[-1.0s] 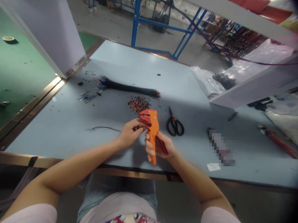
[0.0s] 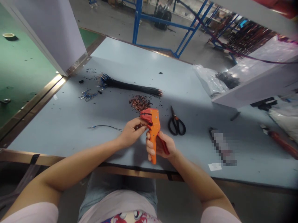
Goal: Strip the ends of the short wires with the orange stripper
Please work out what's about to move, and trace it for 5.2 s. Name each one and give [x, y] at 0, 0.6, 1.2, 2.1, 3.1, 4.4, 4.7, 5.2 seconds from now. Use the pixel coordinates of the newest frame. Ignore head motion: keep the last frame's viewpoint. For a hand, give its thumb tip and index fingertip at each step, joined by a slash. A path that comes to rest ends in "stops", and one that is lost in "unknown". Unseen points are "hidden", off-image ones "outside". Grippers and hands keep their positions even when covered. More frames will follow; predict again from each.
orange wire stripper: [154, 128] [154, 128] [155, 127] [155, 127] [159, 122] [162, 116] [153, 122] [151, 124]
short black wire: [118, 129] [117, 130] [117, 129] [118, 129] [116, 129] [111, 115] stops
left hand: [147, 126]/[149, 127] [147, 127]/[149, 127] [147, 126]/[149, 127] [147, 126]/[149, 127] [145, 123]/[145, 123] [136, 114]/[137, 114] [134, 111]/[135, 111] [136, 113]/[137, 113]
right hand: [157, 132]/[149, 138] [156, 131]/[149, 138] [155, 131]/[150, 137] [156, 131]/[150, 137] [160, 122]/[154, 129] [162, 124]/[155, 120] [154, 131]/[148, 125] [152, 133]/[145, 128]

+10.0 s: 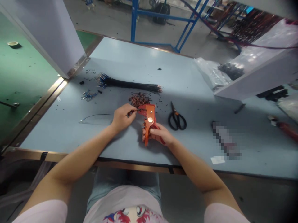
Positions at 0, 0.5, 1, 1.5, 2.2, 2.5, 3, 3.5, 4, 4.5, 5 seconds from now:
orange wire stripper: [149, 121] [150, 122] [150, 122] [152, 124] [153, 122] [160, 115] [152, 122] stops
left hand: [135, 112]/[137, 112] [135, 112]/[137, 113] [135, 113]/[136, 113] [135, 113]/[137, 114] [135, 113]/[138, 113] [131, 107]/[131, 107] [134, 111]/[135, 112] [136, 113]/[138, 113] stops
right hand: [150, 130]/[145, 126] [149, 131]/[144, 127] [148, 131]/[145, 129] [149, 132]/[147, 130] [150, 129]/[150, 130] [160, 120]/[155, 120] [153, 131]/[145, 130] [153, 133]/[145, 131] [152, 133]/[145, 131] [152, 133]/[146, 133] [152, 133]/[146, 133]

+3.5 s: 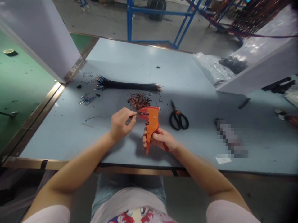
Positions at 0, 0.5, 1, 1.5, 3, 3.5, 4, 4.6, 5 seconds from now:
orange wire stripper: [153, 125] [152, 125] [153, 126] [153, 126] [164, 117] [163, 118] [165, 116] [160, 117] [160, 117]
short black wire: [110, 117] [111, 118] [111, 117] [111, 117] [118, 123] [119, 122] [109, 116] [120, 121] [118, 119]
left hand: [135, 116]/[137, 116] [135, 116]/[138, 116] [135, 116]/[138, 117] [136, 117]/[138, 117] [147, 131]/[148, 133] [146, 129]/[144, 130] [137, 120]/[137, 122] [146, 129]/[142, 131] [141, 127]/[138, 130]
right hand: [153, 136]/[145, 134] [152, 136]/[145, 134] [152, 136]/[147, 136] [152, 136]/[147, 136] [153, 131]/[154, 123] [151, 128]/[155, 123] [154, 127]/[158, 122] [151, 130]/[153, 124] [154, 131]/[156, 125]

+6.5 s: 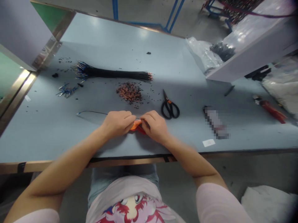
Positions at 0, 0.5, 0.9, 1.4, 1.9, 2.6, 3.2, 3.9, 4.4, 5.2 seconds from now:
orange wire stripper: [136, 125] [136, 125] [136, 125] [135, 122] [144, 112] [145, 115] [147, 116] [147, 116] [148, 114] [146, 112]
short black wire: [107, 114] [94, 111] [81, 108] [79, 104] [83, 113] [107, 119] [109, 121] [109, 122] [109, 122] [93, 108]
right hand: [143, 121]/[139, 120] [158, 112]/[156, 114] [148, 114]/[143, 111] [138, 127]/[137, 119] [150, 113]/[138, 116] [147, 127]/[138, 120] [148, 126]/[140, 123] [146, 125]/[142, 125] [147, 121]/[144, 123] [144, 122]/[141, 118]

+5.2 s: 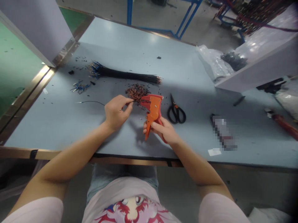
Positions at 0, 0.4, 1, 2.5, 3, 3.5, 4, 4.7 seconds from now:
left hand: [131, 103]/[134, 102] [133, 105]/[135, 104] [134, 105]/[135, 104] [135, 107]/[136, 107] [135, 107]/[137, 107] [136, 107]/[137, 108] [134, 105]/[135, 105] [132, 107]/[134, 107]
right hand: [151, 123]/[148, 119] [149, 125]/[146, 120] [149, 125]/[147, 122] [150, 127]/[147, 123] [150, 127]/[149, 125] [150, 126]/[150, 128] [158, 127]/[149, 122] [157, 132]/[147, 125]

